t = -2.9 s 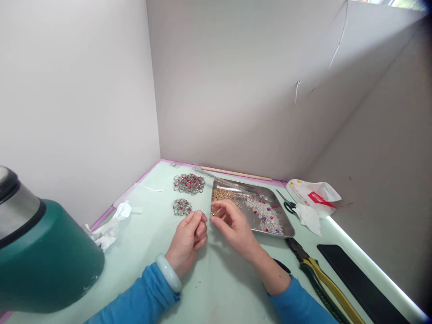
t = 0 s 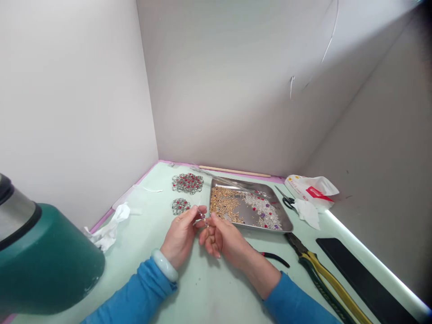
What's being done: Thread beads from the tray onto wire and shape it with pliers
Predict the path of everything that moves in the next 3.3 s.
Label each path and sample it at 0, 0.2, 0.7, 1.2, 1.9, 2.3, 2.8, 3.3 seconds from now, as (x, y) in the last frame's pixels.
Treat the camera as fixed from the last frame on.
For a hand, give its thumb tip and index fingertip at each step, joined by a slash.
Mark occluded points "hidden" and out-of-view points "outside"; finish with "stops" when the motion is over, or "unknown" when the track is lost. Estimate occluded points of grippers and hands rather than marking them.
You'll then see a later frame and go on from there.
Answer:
right hand: (212, 212)/(199, 227) (206, 220)/(200, 230) (205, 223)/(195, 236) (199, 228)/(202, 239) (201, 227)/(201, 240) (204, 227)/(206, 241) (204, 228)/(206, 242) (206, 220)/(200, 236)

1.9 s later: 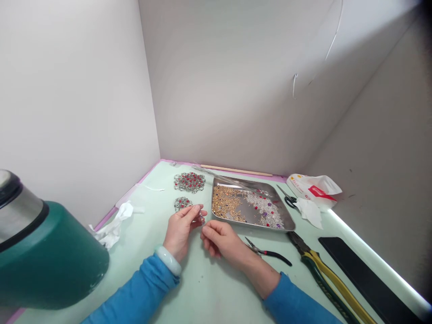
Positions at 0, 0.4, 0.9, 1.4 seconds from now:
right hand: (203, 225)/(203, 237) (206, 225)/(208, 238) (207, 226)/(209, 239) (209, 218)/(202, 234)

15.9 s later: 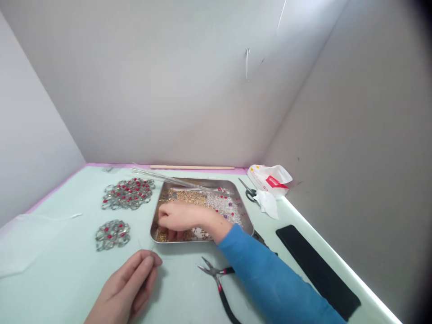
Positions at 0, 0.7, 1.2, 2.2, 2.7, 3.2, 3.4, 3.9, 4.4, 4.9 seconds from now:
right hand: (166, 223)/(165, 230) (209, 192)/(207, 194) (201, 208)/(201, 213) (214, 193)/(211, 195) (208, 198)/(206, 201) (208, 197)/(205, 199) (213, 196)/(211, 199) (195, 209)/(195, 211) (177, 215)/(178, 217) (168, 202)/(171, 212)

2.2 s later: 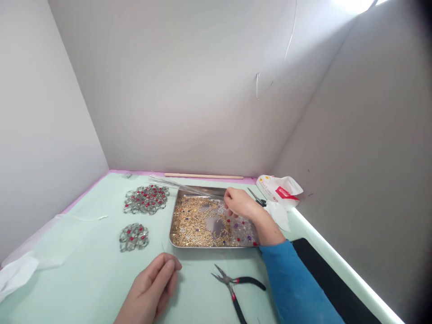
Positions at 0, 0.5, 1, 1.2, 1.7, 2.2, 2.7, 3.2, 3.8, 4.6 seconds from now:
right hand: (227, 201)/(224, 204) (221, 206)/(219, 209) (221, 205)/(218, 207) (226, 204)/(224, 207) (209, 216)/(210, 219) (193, 221)/(194, 223) (190, 208)/(192, 217) (176, 238)/(174, 243) (178, 238)/(171, 244) (179, 241)/(174, 241)

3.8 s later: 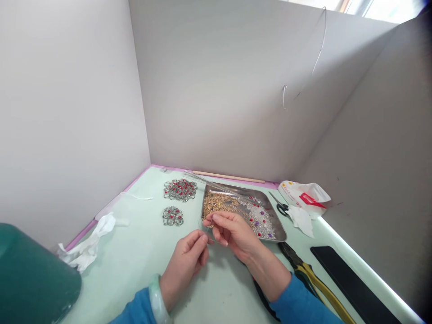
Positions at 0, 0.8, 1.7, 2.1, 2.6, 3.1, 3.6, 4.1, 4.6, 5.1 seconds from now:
thin beaded wire: (206, 234) (206, 234) (206, 235) (204, 234) (213, 241) (213, 242) (197, 225) (202, 226) stops
left hand: (209, 235)/(210, 246) (209, 234)/(210, 246) (206, 238)/(210, 235) (206, 234)/(208, 237) (213, 238)/(214, 250) (214, 240)/(214, 251) (197, 223)/(199, 231) (195, 223)/(203, 228) (203, 228)/(206, 235) (211, 243)/(209, 260)
right hand: (214, 215)/(207, 220) (214, 217)/(209, 218) (212, 219)/(208, 222) (210, 228)/(216, 236) (220, 217)/(218, 226) (211, 224)/(216, 231) (210, 228)/(204, 222) (213, 227)/(207, 228) (214, 224)/(211, 227) (212, 233)/(211, 240)

